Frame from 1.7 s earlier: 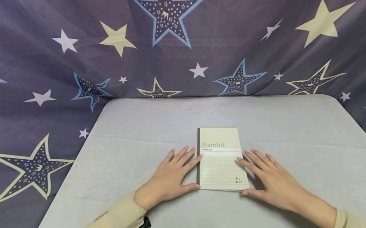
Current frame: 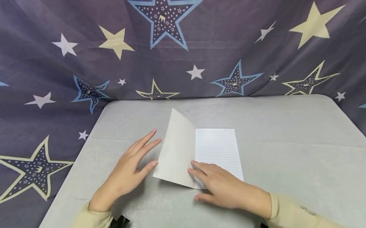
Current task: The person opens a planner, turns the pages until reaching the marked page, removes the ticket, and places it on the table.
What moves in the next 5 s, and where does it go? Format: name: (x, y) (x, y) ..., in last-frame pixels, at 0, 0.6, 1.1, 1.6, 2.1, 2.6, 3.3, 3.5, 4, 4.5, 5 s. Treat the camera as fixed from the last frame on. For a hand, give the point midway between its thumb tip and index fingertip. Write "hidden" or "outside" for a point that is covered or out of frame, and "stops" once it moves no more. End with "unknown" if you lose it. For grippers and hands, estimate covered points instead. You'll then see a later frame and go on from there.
left hand: (156, 150) (160, 163) (161, 167) (160, 169) (160, 169) (160, 169) (158, 168) (153, 166) (144, 153) (160, 168) (159, 169)
right hand: (187, 183) (198, 182) (228, 175) (230, 176) (229, 175) (228, 158) (190, 163) (185, 171) (187, 182) (208, 174) (230, 176)

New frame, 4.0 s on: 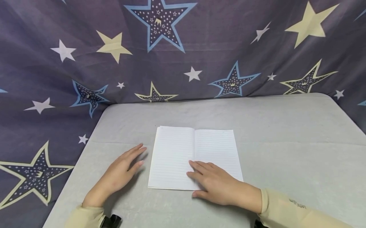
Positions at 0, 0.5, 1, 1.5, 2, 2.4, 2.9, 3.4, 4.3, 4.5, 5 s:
left hand: (143, 155) (159, 170) (159, 171) unknown
right hand: (187, 183) (207, 175) (230, 177) (227, 173) (216, 159) (191, 172) (189, 188) (191, 189) (209, 178) (220, 175) (231, 176)

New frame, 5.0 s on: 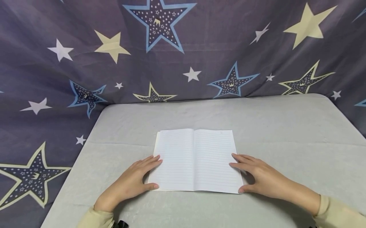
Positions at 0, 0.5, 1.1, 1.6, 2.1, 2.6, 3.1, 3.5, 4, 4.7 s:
right hand: (230, 177) (229, 177) (227, 175) (216, 154) (185, 182) (188, 192) (205, 183) (226, 177) (227, 178) (221, 159)

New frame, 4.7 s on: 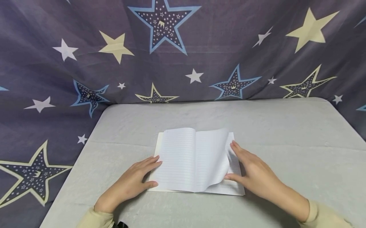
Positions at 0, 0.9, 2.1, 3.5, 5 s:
left hand: (156, 172) (146, 164) (159, 173) (158, 173) (155, 171)
right hand: (223, 160) (188, 186) (225, 178) (204, 163) (216, 182)

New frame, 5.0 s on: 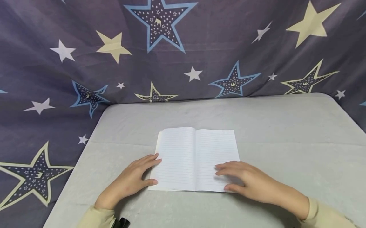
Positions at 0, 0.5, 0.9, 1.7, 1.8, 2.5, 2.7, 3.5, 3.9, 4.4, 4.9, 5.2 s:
right hand: (216, 181) (226, 181) (226, 178) (219, 152) (213, 153) (185, 194) (186, 195) (225, 174) (229, 176) (225, 166) (203, 159) (197, 158)

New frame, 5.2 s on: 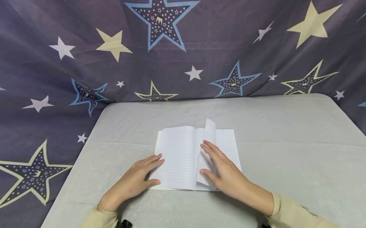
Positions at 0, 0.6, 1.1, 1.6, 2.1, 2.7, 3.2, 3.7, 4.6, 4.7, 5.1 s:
right hand: (197, 158) (208, 154) (188, 178) (190, 189) (215, 177) (227, 174) (214, 156) (186, 192) (215, 184) (221, 179) (229, 173)

